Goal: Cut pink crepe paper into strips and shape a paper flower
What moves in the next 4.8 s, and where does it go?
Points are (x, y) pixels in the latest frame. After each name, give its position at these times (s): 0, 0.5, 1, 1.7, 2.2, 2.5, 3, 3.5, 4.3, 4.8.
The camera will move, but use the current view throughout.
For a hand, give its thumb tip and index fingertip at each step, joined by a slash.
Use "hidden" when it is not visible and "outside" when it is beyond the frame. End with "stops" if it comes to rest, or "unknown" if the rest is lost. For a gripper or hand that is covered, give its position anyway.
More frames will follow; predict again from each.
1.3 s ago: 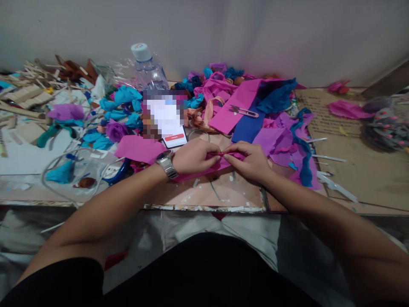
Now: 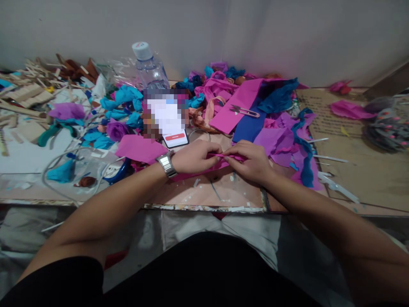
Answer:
pink crepe paper strip: (199, 174) (198, 172) (195, 174) (196, 174) (195, 175) (197, 175) (202, 175) (209, 173) stops
left hand: (220, 158)/(220, 162) (209, 153)/(216, 157) (205, 155)/(211, 162) (221, 157)/(219, 162) (224, 156)/(218, 162) (223, 155)/(219, 160) (224, 154)/(222, 157) (225, 156)/(224, 156) (222, 148)/(217, 145) (226, 152)/(221, 150)

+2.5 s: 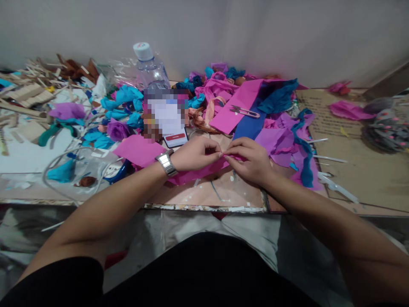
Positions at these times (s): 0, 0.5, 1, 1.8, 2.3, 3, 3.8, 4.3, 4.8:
pink crepe paper strip: (197, 175) (202, 175) (209, 173) (211, 171) (211, 171) (207, 174) (198, 175) stops
left hand: (223, 155)/(220, 161) (224, 155)/(222, 158) (225, 156)/(224, 156) (222, 148)/(217, 145) (226, 152)/(221, 151) (224, 156)/(223, 159) (221, 159)/(218, 164) (222, 155)/(220, 163) (215, 155)/(219, 159)

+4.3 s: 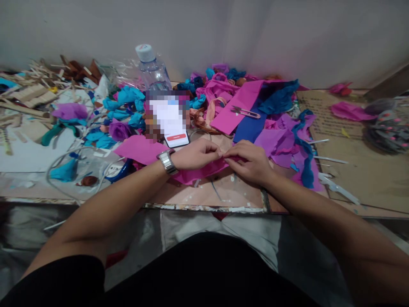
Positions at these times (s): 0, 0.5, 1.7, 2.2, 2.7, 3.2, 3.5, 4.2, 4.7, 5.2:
pink crepe paper strip: (197, 174) (197, 173) (197, 178) (197, 177) (205, 175) (199, 175) (197, 171) (202, 155) (197, 175) (197, 176)
left hand: (222, 155)/(220, 164) (216, 155)/(219, 159) (216, 160)/(218, 162) (224, 158)/(219, 163) (215, 156)/(218, 160) (219, 158)/(213, 159) (215, 152)/(210, 154) (201, 141)/(202, 142) (216, 159)/(219, 160) (224, 158)/(218, 163)
right hand: (227, 159)/(223, 159) (229, 156)/(225, 155) (226, 160)/(221, 161) (227, 159)/(223, 159) (227, 160)/(222, 161) (227, 158)/(223, 157) (230, 153)/(227, 152) (237, 146)/(235, 146) (228, 157)/(223, 157) (227, 159)/(223, 158)

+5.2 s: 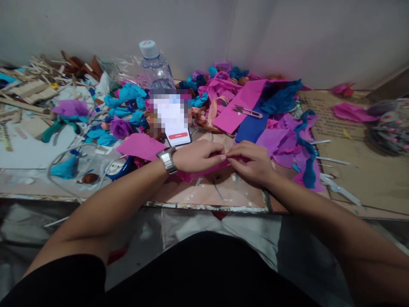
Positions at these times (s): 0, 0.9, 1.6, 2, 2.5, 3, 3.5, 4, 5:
pink crepe paper strip: (199, 175) (200, 174) (207, 173) (211, 171) (215, 169) (215, 168) (214, 170) (202, 170) (200, 177)
left hand: (226, 158)/(220, 162) (228, 154)/(223, 159) (231, 156)/(225, 159) (231, 155)/(226, 157) (229, 156)/(227, 157) (229, 156)/(226, 157) (227, 156)/(225, 158) (214, 153)/(216, 156) (225, 161)/(219, 164)

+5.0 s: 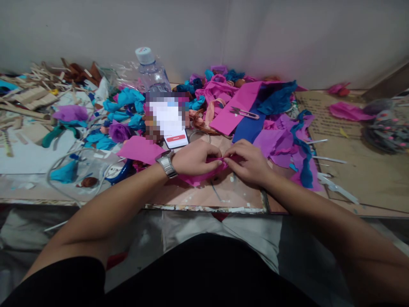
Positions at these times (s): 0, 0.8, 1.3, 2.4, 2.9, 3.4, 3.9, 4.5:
pink crepe paper strip: (198, 178) (198, 178) (199, 178) (197, 177) (198, 176) (200, 177) (212, 169) (213, 169)
left hand: (222, 163)/(216, 166) (221, 162)/(212, 168) (217, 163)/(216, 167) (223, 157)/(218, 164) (224, 157)/(220, 163) (224, 155)/(221, 159) stops

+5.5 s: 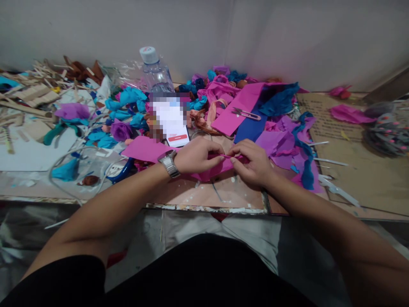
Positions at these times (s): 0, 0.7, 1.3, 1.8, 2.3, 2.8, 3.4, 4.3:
pink crepe paper strip: (206, 175) (204, 177) (201, 176) (201, 175) (202, 176) (206, 176) (218, 172) (217, 173)
left hand: (225, 158)/(222, 161) (217, 163)/(219, 167) (224, 156)/(219, 164) (227, 156)/(221, 162) (228, 156)/(218, 164) (228, 156)/(220, 161) (228, 158)/(225, 159) (226, 162)/(223, 162)

